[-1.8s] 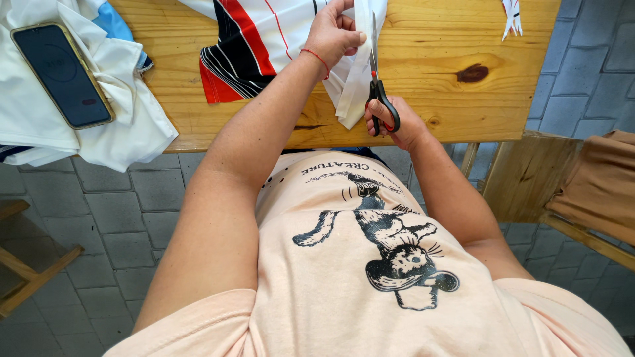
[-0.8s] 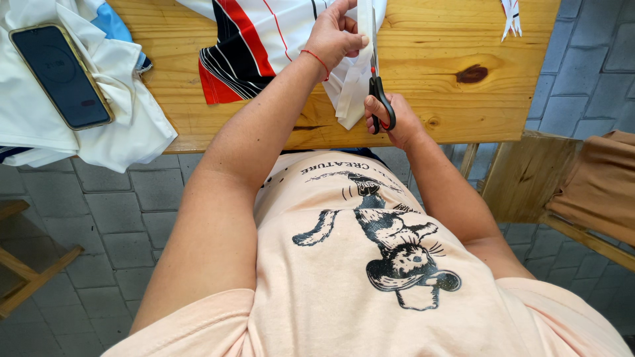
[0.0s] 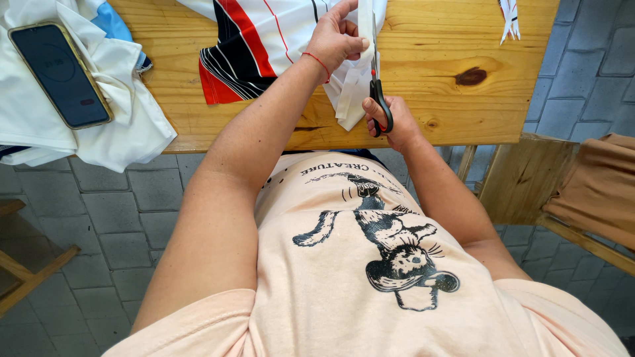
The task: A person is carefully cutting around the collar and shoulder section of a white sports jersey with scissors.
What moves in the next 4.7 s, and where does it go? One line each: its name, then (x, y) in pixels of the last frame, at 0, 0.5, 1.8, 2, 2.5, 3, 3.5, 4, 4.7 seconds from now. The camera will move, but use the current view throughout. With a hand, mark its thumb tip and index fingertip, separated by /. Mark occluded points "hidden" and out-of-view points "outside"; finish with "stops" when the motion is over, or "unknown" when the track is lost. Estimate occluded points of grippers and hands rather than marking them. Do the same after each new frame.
left hand: (368, 45)/(365, 4) (368, 22)/(363, 8) (368, 35)/outside (369, 35)/outside (368, 35)/outside (367, 34)/outside (367, 19)/outside (367, 23)/outside (367, 24)/outside

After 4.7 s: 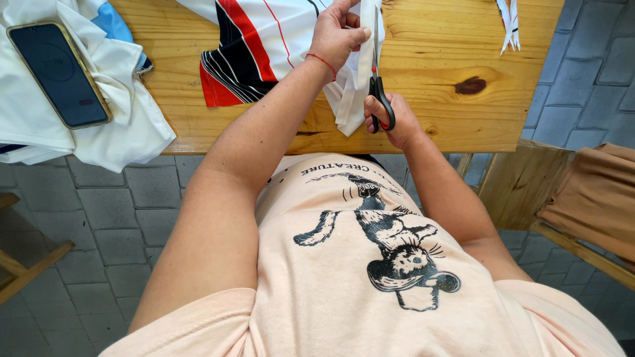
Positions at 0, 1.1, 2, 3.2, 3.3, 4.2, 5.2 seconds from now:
left hand: (368, 33)/outside (368, 35)/(367, 1) (366, 29)/(373, 2) (368, 31)/outside (368, 30)/outside (359, 24)/(351, 21) (361, 29)/(355, 21)

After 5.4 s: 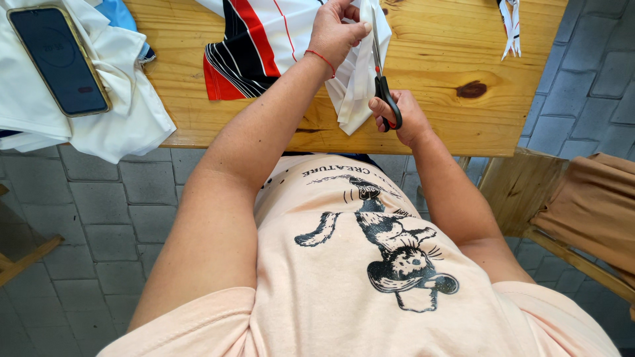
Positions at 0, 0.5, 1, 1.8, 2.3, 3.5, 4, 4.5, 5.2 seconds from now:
left hand: (368, 29)/(363, 21) (365, 18)/(358, 18) (365, 17)/(355, 18) (364, 21)/(357, 18) (364, 20)/(356, 17) (366, 31)/(365, 10) (366, 33)/outside (365, 35)/outside (369, 19)/(355, 14)
right hand: (367, 101)/(380, 113) (366, 106)/(379, 117) (365, 106)/(377, 117) (367, 109)/(376, 118) (378, 102)/(374, 117) (370, 89)/(369, 105) (365, 90)/(372, 103) (365, 93)/(373, 106) (363, 96)/(377, 110)

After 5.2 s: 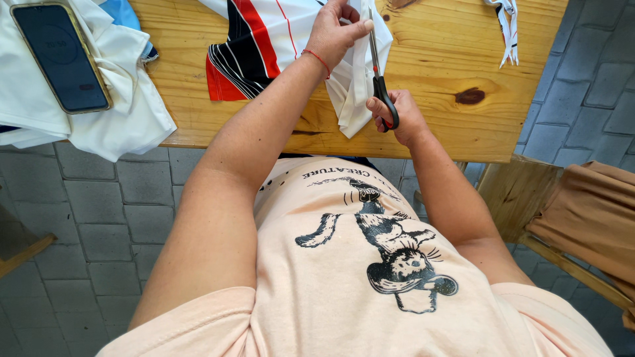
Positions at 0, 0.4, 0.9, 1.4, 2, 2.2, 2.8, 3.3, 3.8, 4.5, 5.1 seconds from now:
left hand: (371, 24)/(359, 19) (361, 18)/(348, 18) (363, 20)/(352, 17) (358, 11)/(353, 5) (363, 19)/(357, 13) (364, 19)/(356, 14) (364, 20)/(358, 15) (362, 21)/(354, 9) (361, 6)/(353, 5) (363, 3)/outside (365, 2)/outside

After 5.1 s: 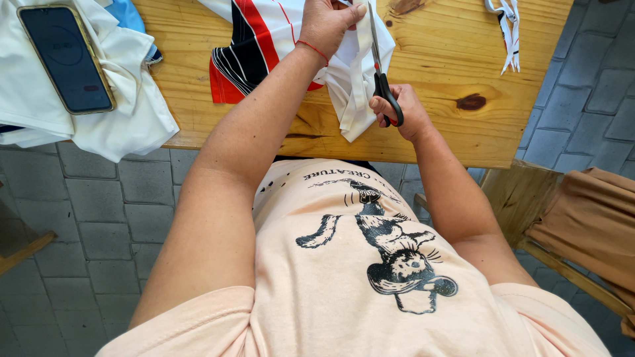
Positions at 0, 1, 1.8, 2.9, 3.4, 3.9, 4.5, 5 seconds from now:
left hand: (366, 8)/(355, 2) (365, 17)/(357, 12) (368, 23)/(356, 18) (365, 22)/(355, 14) outside/(345, 7) (363, 25)/outside (366, 32)/outside (368, 33)/outside

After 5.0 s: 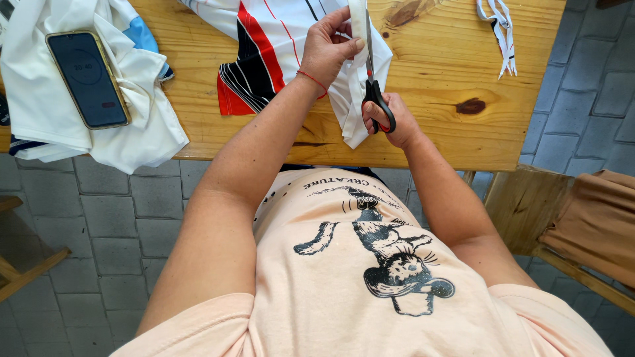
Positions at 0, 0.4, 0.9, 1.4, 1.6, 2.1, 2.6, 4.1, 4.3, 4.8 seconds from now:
black-handled scissors: (371, 80) (371, 80) (371, 82) (369, 86) (369, 85) (367, 76) (367, 75) (368, 68) stops
left hand: (366, 44)/(359, 8) (365, 44)/(360, 8) (363, 45)/(359, 6) (358, 27)/(359, 7) (357, 31)/(359, 11) (362, 36)/(360, 11) (361, 34)/(359, 9) (358, 20)/(357, 15) stops
right hand: (363, 105)/(367, 117) (361, 104)/(369, 114) (358, 107)/(371, 118) (355, 113)/(370, 122) (358, 111)/(365, 119) (360, 100)/(363, 114) (359, 101)/(363, 111) (357, 94)/(363, 101) stops

